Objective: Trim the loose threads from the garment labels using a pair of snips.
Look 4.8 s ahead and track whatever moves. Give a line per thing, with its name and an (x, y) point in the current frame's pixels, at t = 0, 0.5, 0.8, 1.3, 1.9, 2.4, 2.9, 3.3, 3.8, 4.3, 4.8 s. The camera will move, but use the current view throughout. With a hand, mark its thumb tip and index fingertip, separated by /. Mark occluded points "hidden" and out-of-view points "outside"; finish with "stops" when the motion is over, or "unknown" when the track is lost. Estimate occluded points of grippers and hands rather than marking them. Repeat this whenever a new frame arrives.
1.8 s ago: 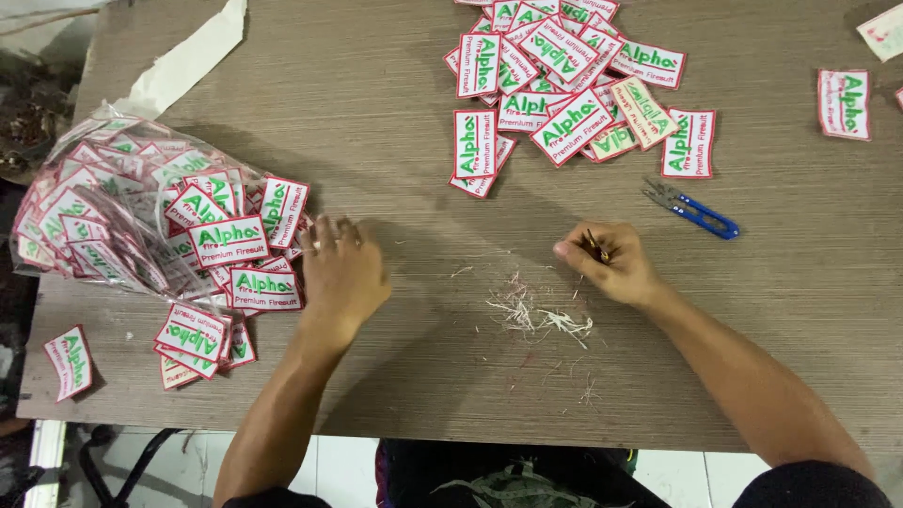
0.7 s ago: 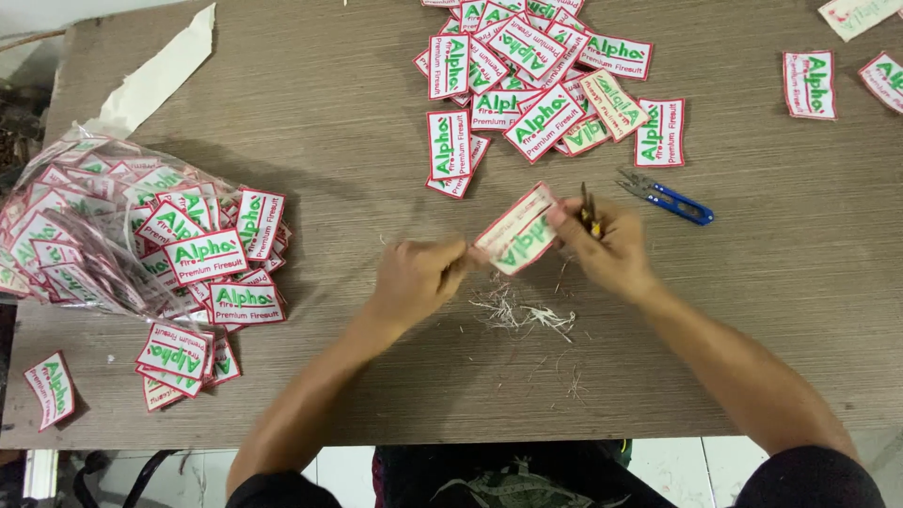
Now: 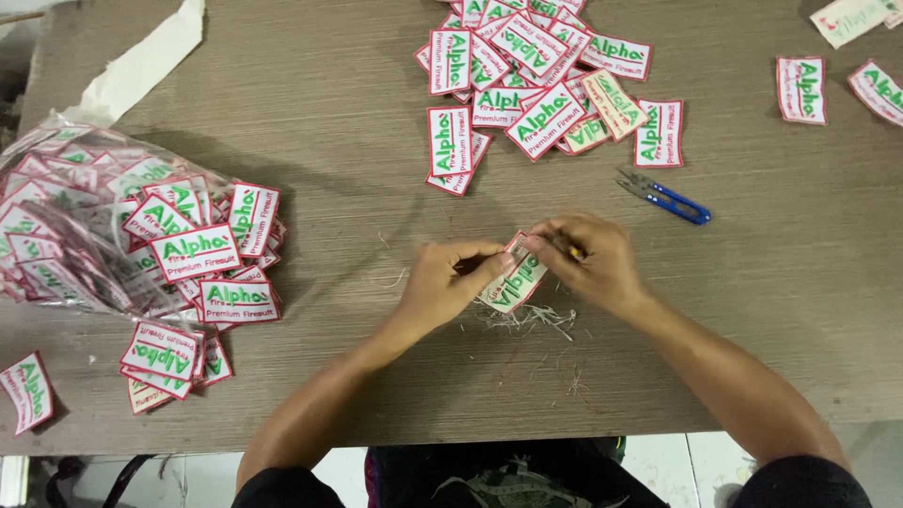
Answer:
red-bordered Alpha garment label: (514, 274) (502, 275) (489, 274) (487, 285) (492, 293) (497, 297) (495, 296) (496, 300) (497, 298) (500, 300) (521, 252)
yellow-handled thread snips: (570, 247) (595, 228) (576, 250) (561, 268) (562, 281) (551, 284) (561, 259) (559, 263) (558, 264) (559, 262) (594, 241)
left hand: (510, 261)/(512, 251) (506, 256)/(508, 250) (498, 252)/(500, 244) (498, 267)/(503, 247) (504, 272)/(505, 243) (505, 275)/(504, 249) (508, 275)/(514, 260) (509, 278)/(515, 262) (511, 281)/(516, 263) (517, 285)/(521, 265) (485, 245)/(484, 235)
right hand: (528, 243)/(533, 239) (558, 228)/(554, 237) (550, 257)/(551, 231) (541, 276)/(542, 257) (546, 287)/(543, 268) (538, 290)/(541, 275) (547, 264)/(556, 248) (543, 266)/(549, 252) (544, 264)/(548, 252) (526, 285)/(534, 253) (558, 241)/(565, 251)

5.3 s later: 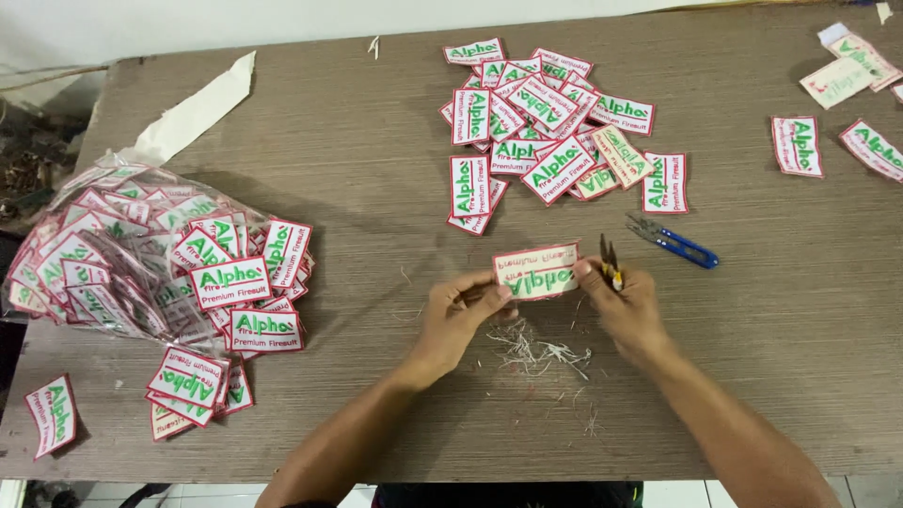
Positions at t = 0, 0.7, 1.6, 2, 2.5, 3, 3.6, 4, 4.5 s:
red-bordered Alpha garment label: (538, 272) (521, 305) (528, 338) (533, 331) (524, 315) (528, 321) (525, 314) (529, 319) (517, 324)
yellow-handled thread snips: (611, 265) (551, 300) (548, 317) (571, 314) (557, 305) (562, 305) (563, 307) (563, 308) (570, 314)
left hand: (517, 289)/(516, 276) (509, 302)/(516, 295) (512, 324)/(519, 319) (516, 320)/(521, 312) (514, 309)/(516, 292) (516, 315)/(518, 299) (516, 308)/(518, 292) (516, 313)/(518, 297) (532, 323)/(526, 297)
right hand: (580, 259)/(583, 288) (545, 308)/(563, 301) (532, 327)/(552, 319) (542, 317)/(546, 314) (547, 312)/(562, 296) (547, 311)/(563, 301) (546, 314)/(566, 300) (544, 311)/(561, 304) (543, 318)/(545, 316)

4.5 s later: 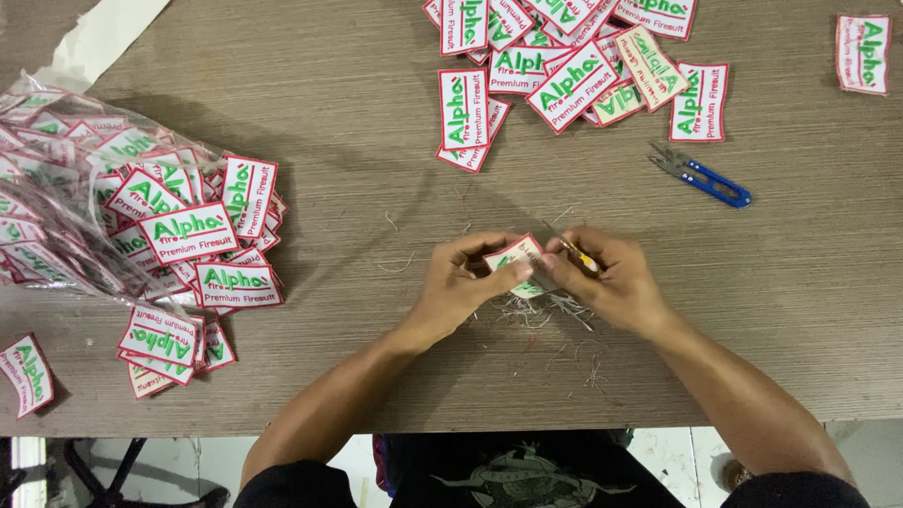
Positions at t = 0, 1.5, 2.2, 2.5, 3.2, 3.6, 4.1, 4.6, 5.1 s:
red-bordered Alpha garment label: (518, 267) (523, 281) (517, 281) (522, 266) (520, 231) (510, 222) (512, 231) (496, 229) (500, 230)
yellow-handled thread snips: (578, 254) (567, 261) (577, 248) (584, 228) (586, 216) (563, 218) (550, 228) (549, 251) (531, 277)
left hand: (536, 267)/(529, 237) (517, 260)/(507, 213) (532, 280)/(532, 245) (516, 258)/(511, 217) (518, 246)/(516, 231) (514, 236)/(511, 217) (515, 241)/(515, 223) (516, 242)/(505, 227) (519, 241)/(507, 230)
right hand: (547, 259)/(549, 257) (548, 266)/(569, 264) (546, 260)/(549, 251) (553, 240)/(556, 241) (579, 217)/(580, 186) (554, 223)/(559, 201) (547, 231)/(547, 219) (543, 253)/(545, 236) (531, 282)/(533, 264)

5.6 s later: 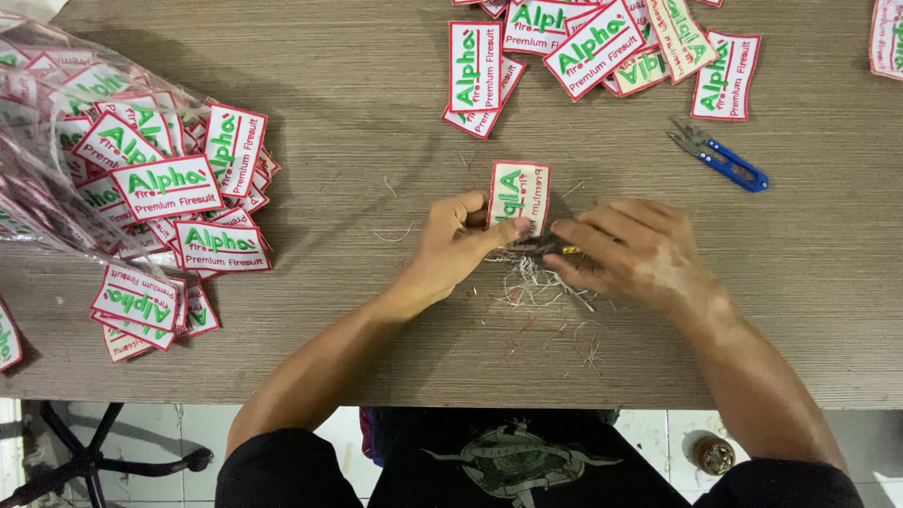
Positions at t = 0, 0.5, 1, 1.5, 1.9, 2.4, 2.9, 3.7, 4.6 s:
red-bordered Alpha garment label: (518, 203) (514, 207) (535, 221) (545, 214) (553, 202) (516, 198) (501, 197) (502, 204) (518, 214)
yellow-handled thread snips: (550, 247) (576, 246) (598, 199) (610, 201) (620, 192) (592, 229) (585, 225) (575, 220) (604, 228)
left hand: (536, 219)/(525, 202) (528, 219)/(523, 211) (548, 248)/(547, 240) (551, 243)/(534, 225) (470, 199)/(464, 144) (537, 223)/(524, 195) (519, 215)/(512, 200) (524, 212)/(514, 200) (516, 206)/(510, 196)
right hand: (548, 252)/(555, 227) (568, 260)/(573, 237) (554, 224)/(567, 230) (568, 219)/(578, 229) (577, 206)/(589, 221) (550, 242)/(558, 245) (573, 222)/(564, 236) (575, 217)/(566, 245) (570, 221)/(571, 224)

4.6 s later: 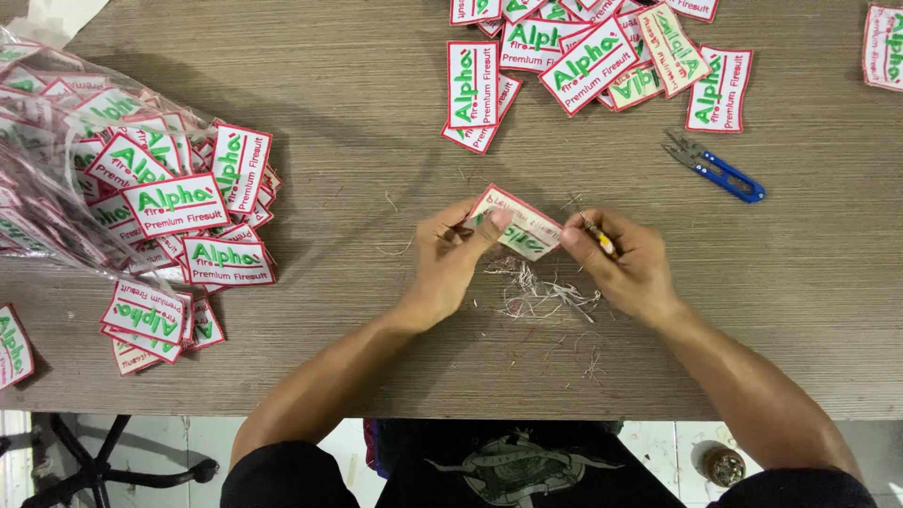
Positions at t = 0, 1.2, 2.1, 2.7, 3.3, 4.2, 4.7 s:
red-bordered Alpha garment label: (514, 223) (523, 260) (523, 263) (527, 258) (526, 241) (523, 251) (522, 253)
yellow-handled thread snips: (598, 236) (564, 241) (562, 243) (590, 241) (589, 237) (579, 244) (577, 245)
left hand: (511, 215)/(505, 206) (527, 234)/(527, 223) (529, 235)/(532, 221) (521, 229)/(523, 218) (521, 239)/(515, 220) (521, 243)/(498, 213) (525, 246)/(498, 213)
right hand: (565, 229)/(566, 232) (562, 245)/(563, 261) (559, 242)/(568, 263) (559, 249)/(565, 238) (584, 221)/(569, 240) (583, 234)/(578, 255) (573, 250)/(569, 263)

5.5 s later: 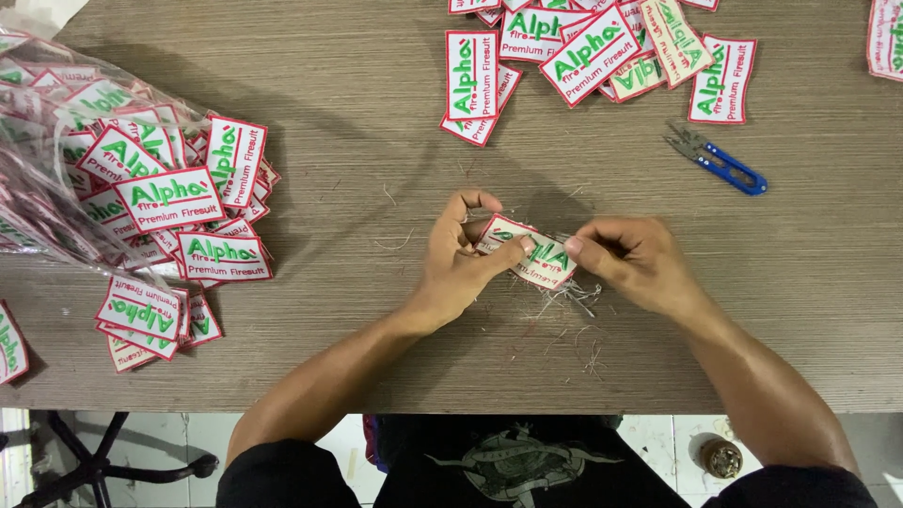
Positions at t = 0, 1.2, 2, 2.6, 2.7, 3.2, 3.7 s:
red-bordered Alpha garment label: (526, 253) (534, 261) (539, 255) (544, 256) (544, 258) (517, 219) (518, 216)
yellow-handled thread snips: (576, 241) (578, 247) (598, 243) (579, 241) (580, 242) (609, 230) (632, 207)
left hand: (529, 244)/(500, 210) (537, 255)/(509, 216) (537, 240)/(531, 230) (540, 238)/(537, 230) (542, 238)/(540, 230) (490, 204)/(490, 195) (496, 201)/(495, 193)
right hand: (569, 245)/(571, 263) (563, 247)/(569, 266) (569, 244)/(573, 250) (566, 243)/(573, 265) (567, 242)/(575, 265) (575, 230)/(585, 249) (580, 210)/(580, 197)

